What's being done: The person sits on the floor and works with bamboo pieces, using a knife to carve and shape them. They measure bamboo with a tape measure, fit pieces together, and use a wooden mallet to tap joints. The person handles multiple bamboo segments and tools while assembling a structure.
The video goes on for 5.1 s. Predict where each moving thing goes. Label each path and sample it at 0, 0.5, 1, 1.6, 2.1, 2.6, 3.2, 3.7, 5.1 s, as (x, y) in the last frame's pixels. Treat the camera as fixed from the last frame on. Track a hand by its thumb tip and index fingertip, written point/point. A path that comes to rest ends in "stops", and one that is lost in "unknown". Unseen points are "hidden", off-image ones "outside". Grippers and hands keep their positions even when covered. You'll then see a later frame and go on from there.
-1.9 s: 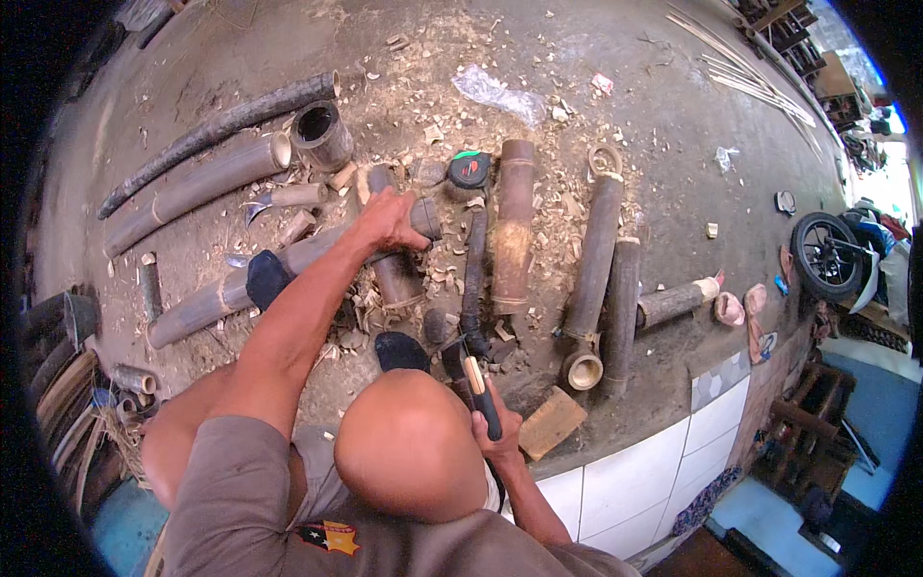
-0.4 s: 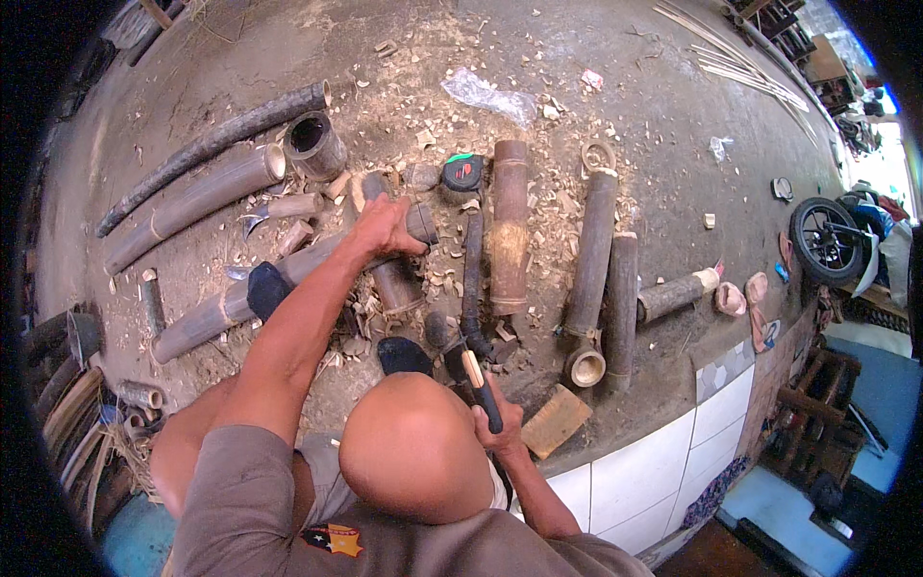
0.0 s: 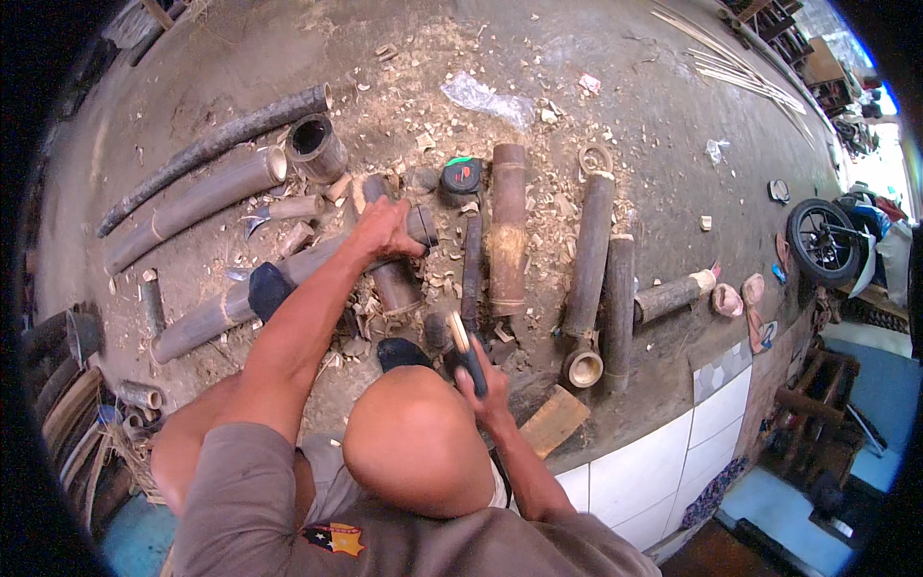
hand saw with orange and black handle: (456, 326) (459, 336) (457, 332) (556, 275) (549, 273) stops
long gray-brown bamboo pole: (296, 271) (298, 268) (300, 269) (302, 266) (279, 274) (264, 289) (194, 356) (271, 314) (283, 298)
carving knife: hidden hidden hidden (482, 394) (482, 394) (482, 394) (459, 366) hidden (424, 281)
short bamboo ring: hidden hidden (445, 225) (445, 225) (445, 225) (420, 260) (449, 238) stops
left hand: (417, 253)/(404, 212) (418, 252)/(404, 215) (419, 250)/(404, 214) (419, 248)/(405, 204) (416, 250)/(398, 209) (407, 262)/(401, 215) (257, 297)/(217, 187) (358, 277)/(349, 180) (430, 287)/(406, 229)
right hand: (461, 371)/(475, 335) (463, 385)/(481, 349) (462, 380)/(479, 343) (523, 349)/(561, 319) (449, 284)/(465, 260) (411, 282)/(412, 272) (450, 378)/(464, 354) (468, 379)/(482, 360) (439, 288)/(443, 270)

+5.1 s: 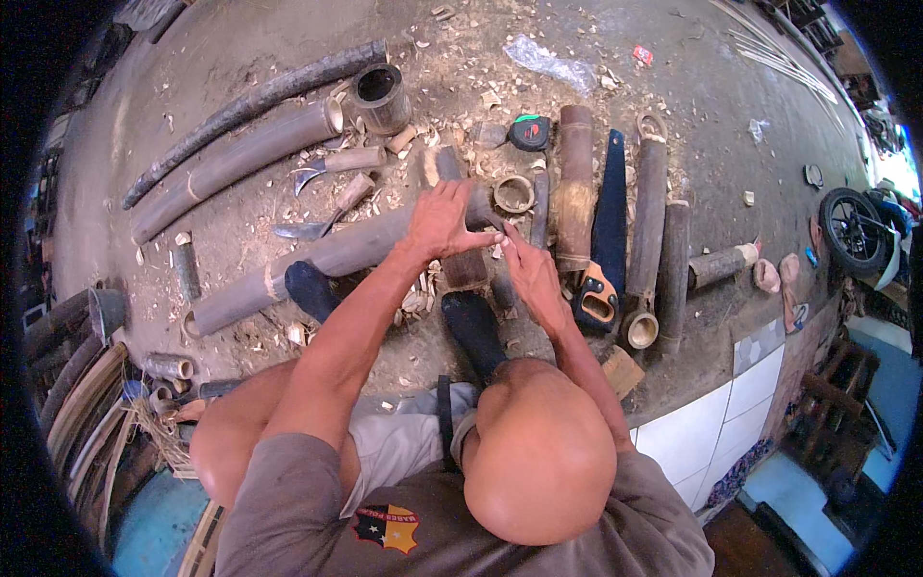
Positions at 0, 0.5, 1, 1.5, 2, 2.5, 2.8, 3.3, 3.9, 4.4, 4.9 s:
carving knife: (500, 229) (497, 224) (499, 218) (496, 214) (515, 204) (495, 218) (496, 216) (508, 216) (495, 217) (494, 218) (516, 219)
left hand: (496, 240)/(469, 183) (495, 224)/(465, 185) (495, 223)/(469, 182) (497, 224)/(469, 182) (482, 229)/(466, 184) (491, 230)/(463, 180) (496, 220)/(465, 183) (481, 228)/(463, 182) (493, 224)/(468, 179) (493, 222)/(467, 182) (480, 227)/(469, 183)
right hand: (506, 241)/(507, 225) (496, 235)/(498, 221) (502, 229)/(505, 213) (497, 233)/(502, 213) (520, 216)/(518, 206) (501, 233)/(503, 219) (499, 231)/(503, 217) (514, 226)/(514, 217) (500, 230)/(505, 215) (500, 232)/(503, 217) (522, 226)/(524, 222)

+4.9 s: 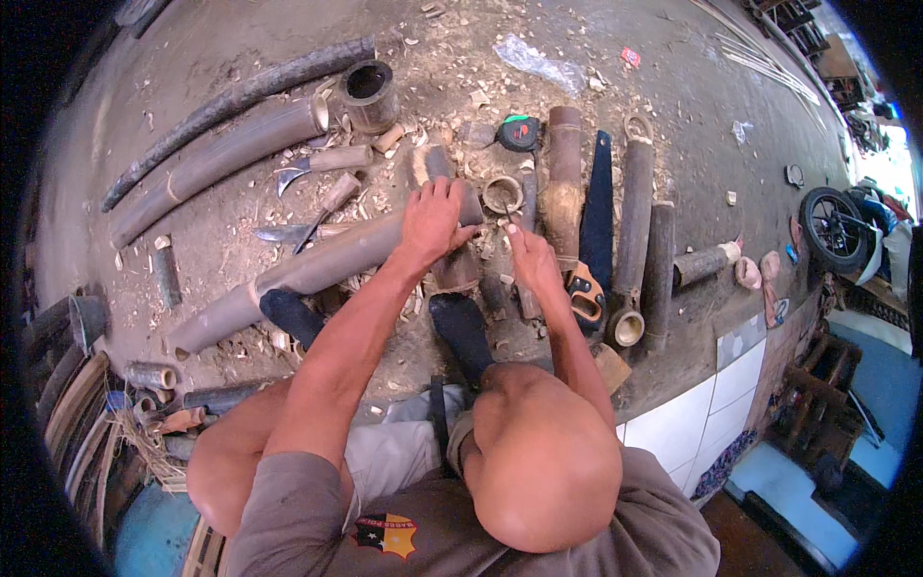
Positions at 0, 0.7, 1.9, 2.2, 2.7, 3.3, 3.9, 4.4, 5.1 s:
carving knife: (509, 221) (490, 221) (488, 231) (489, 225) (516, 230) (486, 232) (502, 225) (486, 225) (514, 233)
left hand: (470, 228)/(460, 183) (488, 225)/(460, 182) (482, 236)/(456, 190) (488, 226)/(458, 187) (474, 230)/(460, 183) (484, 234)/(457, 187) (491, 236)/(453, 183) (486, 224)/(452, 189) (468, 245)/(459, 200)
right hand: (513, 228)/(513, 223) (492, 231)/(496, 217) (492, 240)/(496, 225) (492, 235)/(497, 224) (515, 238)/(515, 241) (489, 242)/(495, 225) (504, 232)/(506, 225) (488, 235)/(494, 223) (518, 239)/(516, 244)

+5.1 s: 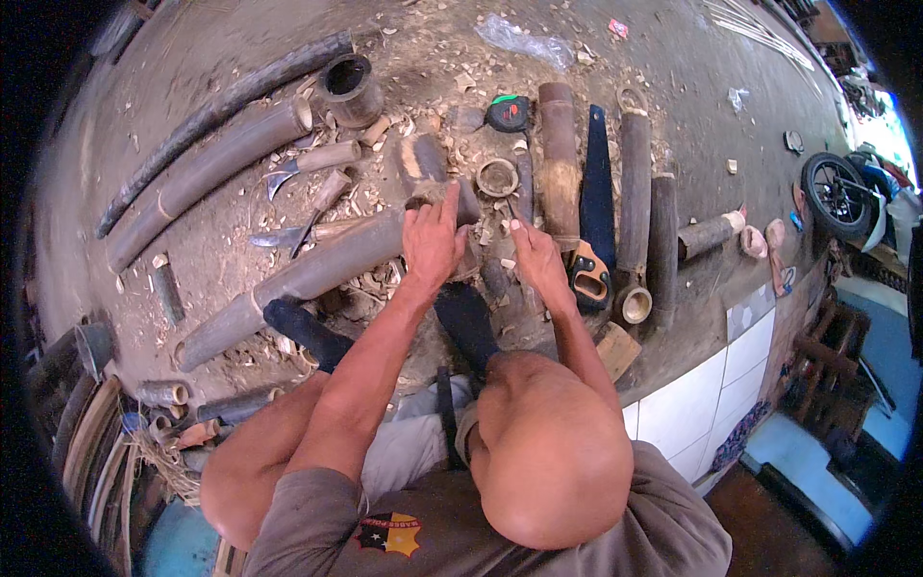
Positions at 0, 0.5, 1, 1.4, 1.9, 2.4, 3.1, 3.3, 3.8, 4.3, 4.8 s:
carving knife: (512, 216) (485, 221) (502, 200) (510, 217) (482, 213) (485, 205) (482, 209) (477, 211) (478, 193) (479, 207) (476, 198)
left hand: (466, 232)/(453, 187) (482, 230)/(448, 173) (484, 214)/(453, 176) (464, 226)/(452, 174) (481, 218)/(447, 169) (483, 205)/(446, 170) (472, 219)/(444, 164) (478, 214)/(441, 166) (479, 197)/(441, 160) (482, 208)/(442, 174) (475, 198)/(440, 167)
right hand: (516, 223)/(514, 227) (492, 229)/(493, 213) (504, 206)/(508, 203) (514, 225)/(511, 235) (485, 223)/(488, 208) (486, 211)/(488, 201) (483, 218)/(487, 202) (483, 222)/(484, 207) (481, 204)/(480, 190) (482, 216)/(482, 204) (478, 209)/(480, 197)

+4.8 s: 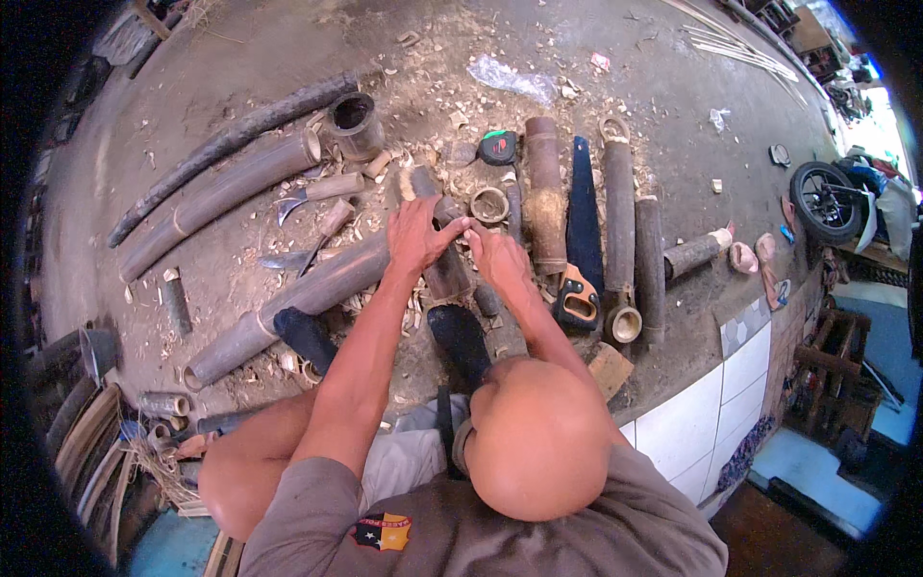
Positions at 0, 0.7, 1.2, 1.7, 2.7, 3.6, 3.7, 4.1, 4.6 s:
carving knife: (467, 225) (466, 217) (468, 227) (483, 214) (484, 222) (468, 233) (472, 230) (491, 228) (469, 236)
left hand: (467, 224)/(434, 197) (445, 239)/(431, 195) (463, 233)/(435, 197) (459, 240)/(437, 197) (472, 224)/(440, 200) (467, 233)/(436, 200) (472, 226)/(437, 199) (460, 245)/(441, 204) (468, 236)/(438, 200)
right hand: (469, 234)/(472, 224) (467, 224)/(473, 216) (470, 237)/(473, 222) (489, 220)/(486, 224) (488, 220)/(493, 218) (471, 242)/(475, 231) (479, 238)/(483, 234) (495, 234)/(495, 229) (471, 245)/(475, 231)

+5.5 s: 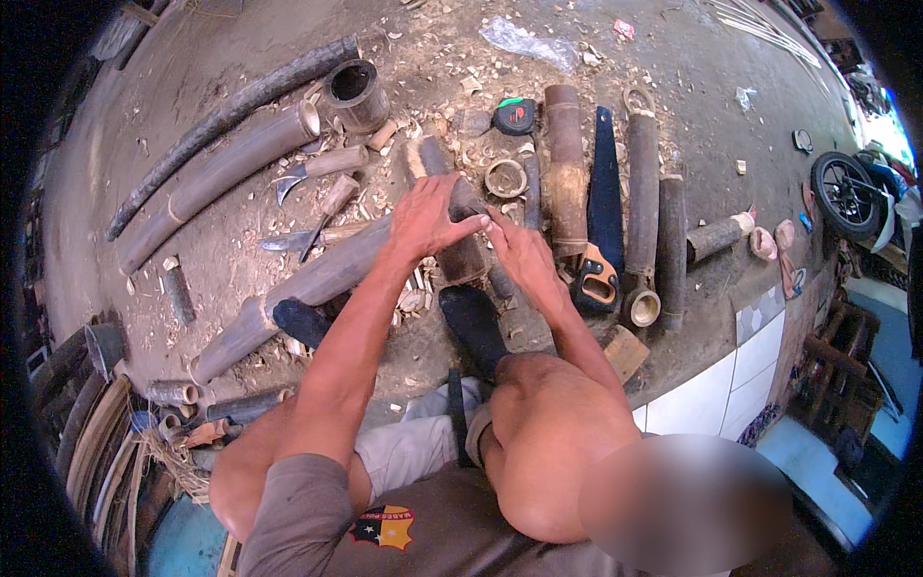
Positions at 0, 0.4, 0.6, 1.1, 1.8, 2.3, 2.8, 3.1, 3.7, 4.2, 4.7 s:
long gray-brown bamboo pole: (330, 274) (331, 269) (328, 275) (330, 274) (327, 275) (329, 275) (322, 278) (328, 277) (315, 283) (310, 275) (275, 205)
carving knife: (486, 218) (504, 199) (506, 205) (486, 218) (482, 210) (480, 211) (486, 206) (484, 207) (521, 271) (514, 284) (497, 275)
left hand: (483, 223)/(454, 172) (488, 208)/(456, 173) (472, 222)/(455, 176) (480, 226)/(450, 174) (484, 210)/(449, 173) (479, 209)/(451, 177) (484, 207)/(452, 173) (479, 204)/(453, 179) (409, 207)/(382, 173) (361, 279)/(341, 226) (309, 223)/(280, 145)
right hand: (491, 226)/(494, 211) (505, 200)/(509, 202) (511, 215)/(509, 224) (491, 228)/(494, 214) (486, 219)/(489, 205) (485, 220)/(488, 207) (489, 212)/(491, 201) (488, 212)/(488, 204) (522, 273)/(529, 257) (515, 301)/(534, 265) (479, 299)/(487, 263)

